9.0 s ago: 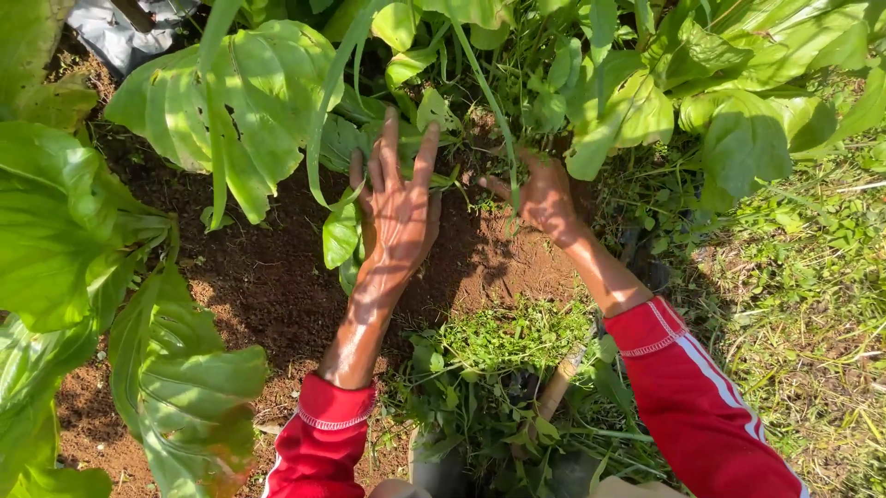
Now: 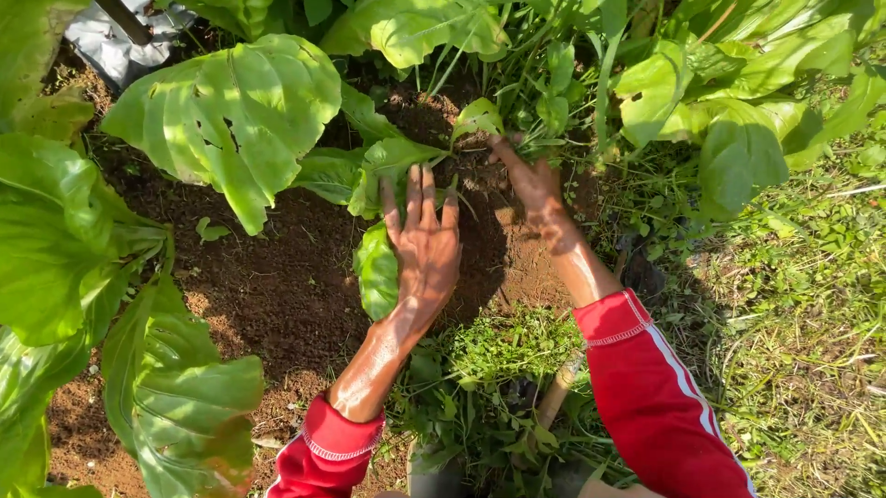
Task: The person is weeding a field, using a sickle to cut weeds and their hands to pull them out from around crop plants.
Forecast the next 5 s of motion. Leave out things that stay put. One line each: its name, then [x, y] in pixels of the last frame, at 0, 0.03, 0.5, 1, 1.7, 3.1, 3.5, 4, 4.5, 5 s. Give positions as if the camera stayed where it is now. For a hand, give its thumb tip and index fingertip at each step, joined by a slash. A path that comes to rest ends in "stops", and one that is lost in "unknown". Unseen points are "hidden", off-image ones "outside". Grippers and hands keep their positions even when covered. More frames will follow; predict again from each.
bunch of leafy weeds and grass: [551, 97] [551, 97] [551, 97] [551, 97] [547, 74] [536, 83] [572, 125] [578, 210] [538, 249] [523, 269]
left hand: [471, 227]/[430, 176] [462, 218]/[436, 173] [446, 214]/[443, 174] [489, 217]/[490, 196] [516, 280]/[533, 256] [506, 270]/[502, 243] [504, 274]/[505, 252] [560, 283]/[541, 242] [537, 314]/[534, 274] [514, 366]/[499, 323]
right hand: [498, 147]/[500, 162] [492, 145]/[495, 164] [486, 135]/[489, 142] [566, 139]/[528, 129] [534, 132]/[513, 106] [527, 108]/[551, 130] [553, 172]/[547, 211] [536, 319]/[540, 330] [525, 388]/[549, 363] [569, 275]/[568, 254]

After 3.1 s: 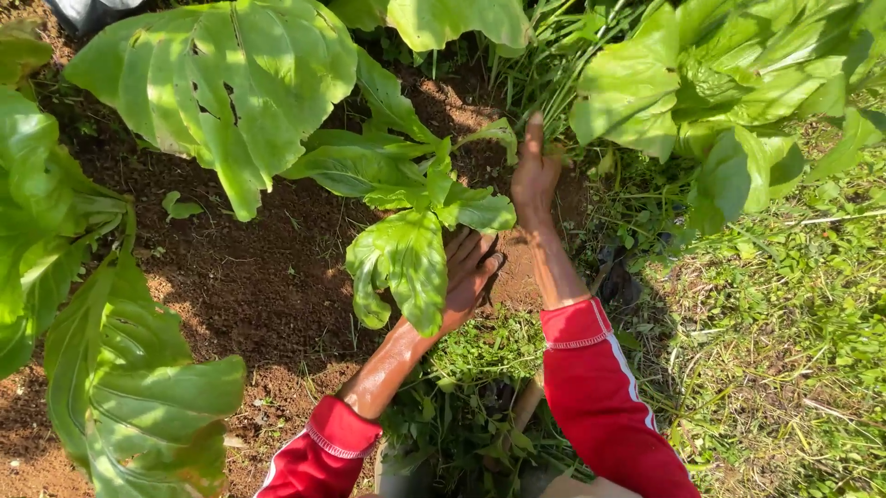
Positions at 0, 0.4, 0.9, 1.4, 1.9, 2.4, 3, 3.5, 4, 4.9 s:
sickle with wooden handle: [536, 387] [536, 387] [536, 387] [536, 387] [536, 387] [536, 387] [675, 393] [643, 312] [626, 259] [591, 247]
bunch of leafy weeds and grass: [551, 86] [584, 133] [572, 217] [535, 256] [504, 269] [512, 251] [492, 249] stops
left hand: [494, 271]/[492, 244] [491, 275]/[493, 252] [554, 290]/[536, 247] [530, 320]/[528, 279] [495, 368]/[483, 324] [485, 337]/[519, 301] [455, 314]/[489, 300] [452, 326]/[468, 315] [460, 322]/[466, 311] [455, 333]/[459, 315]
right hand: [539, 110]/[553, 135] [556, 178]/[544, 216] [520, 322]/[521, 333] [508, 391]/[530, 367] [559, 282]/[560, 261] [543, 388]/[551, 387] [601, 380]/[602, 374] [598, 301]/[568, 296] [580, 262]/[551, 271] [558, 257]/[533, 268]

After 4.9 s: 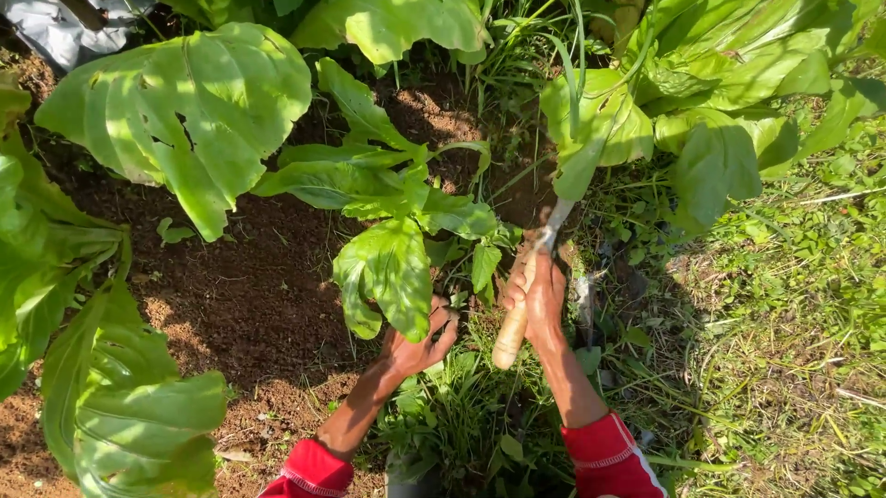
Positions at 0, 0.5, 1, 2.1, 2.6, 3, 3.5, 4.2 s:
sickle with wooden handle: [547, 238] [534, 239] [541, 233] [540, 218] [523, 222] [540, 239] [519, 223] [520, 237]
left hand: [453, 337]/[455, 319] [442, 322]/[451, 315] [463, 329]/[453, 316] [452, 326]/[443, 324] [451, 343]/[442, 339] [448, 335]/[441, 330] [454, 339]/[442, 339] [455, 337]/[442, 337]
right hand: [541, 253]/[518, 266] [536, 248]/[515, 261] [540, 244]/[518, 253] [535, 236]/[516, 247] [525, 233]/[506, 244] [548, 253]/[514, 253] [527, 239]/[504, 253] [516, 248]/[500, 268]

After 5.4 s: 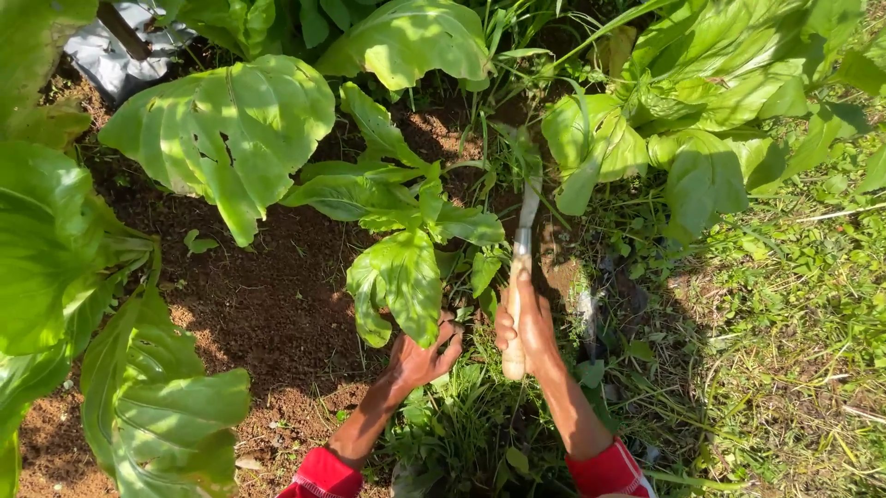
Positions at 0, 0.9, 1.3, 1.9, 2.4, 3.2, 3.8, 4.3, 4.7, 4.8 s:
sickle with wooden handle: [523, 241] [542, 228] [526, 215] [537, 212] [540, 216] [543, 200] [536, 223] [539, 228] [539, 240] [538, 239]
left hand: [460, 350]/[451, 341] [458, 351]/[451, 333] [455, 342]/[448, 331] [457, 343]/[448, 336] [455, 345]/[454, 327] [404, 308]/[440, 312] [410, 299]/[444, 311] [430, 310]/[427, 300] [450, 324]/[441, 309] [455, 330]/[449, 316]
right hand: [533, 271]/[506, 292] [537, 251]/[512, 275] [534, 248]/[511, 273] [527, 257]/[506, 278] [526, 253]/[508, 267] [523, 237]/[508, 245] [526, 257]/[506, 282] [532, 267]/[509, 286] [536, 273]/[513, 294] [535, 279]/[511, 301]

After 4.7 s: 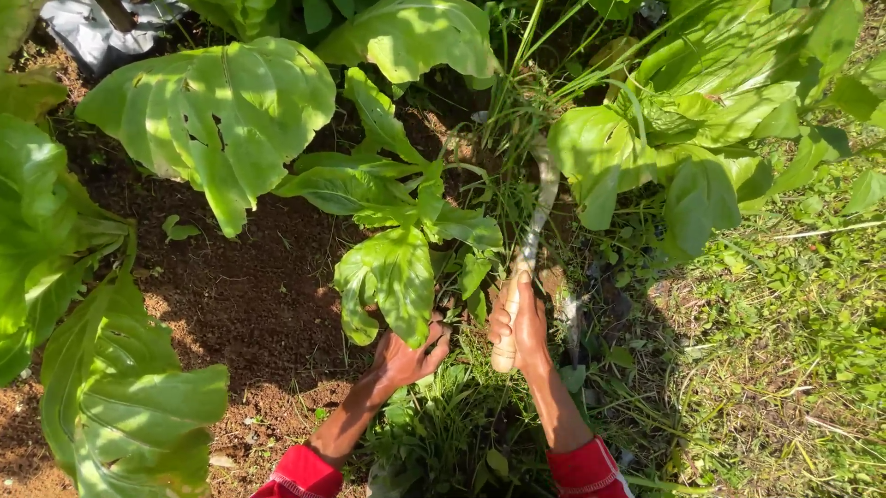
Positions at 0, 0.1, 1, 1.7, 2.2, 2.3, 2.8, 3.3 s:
sickle with wooden handle: [530, 245] [530, 244] [538, 309] [582, 317] [579, 318] [566, 335] [609, 369] [647, 412]
clump of long grass weeds: [516, 104] [516, 104] [516, 104] [554, 153] [542, 191] [546, 204] [550, 273] [539, 298]
left hand: [436, 325]/[428, 310] [441, 331]/[436, 317] [491, 209]/[514, 200] [507, 212]/[531, 206] [525, 259]/[513, 244] [518, 273]/[512, 254] [536, 354]/[520, 297] [504, 365]/[518, 325]
right hand: [526, 278]/[502, 298] [524, 284]/[500, 305] [535, 348]/[512, 368] [570, 349]/[546, 376] [570, 351]/[542, 375] [562, 366]/[537, 393] [591, 401]/[574, 437] [620, 443]/[616, 479]

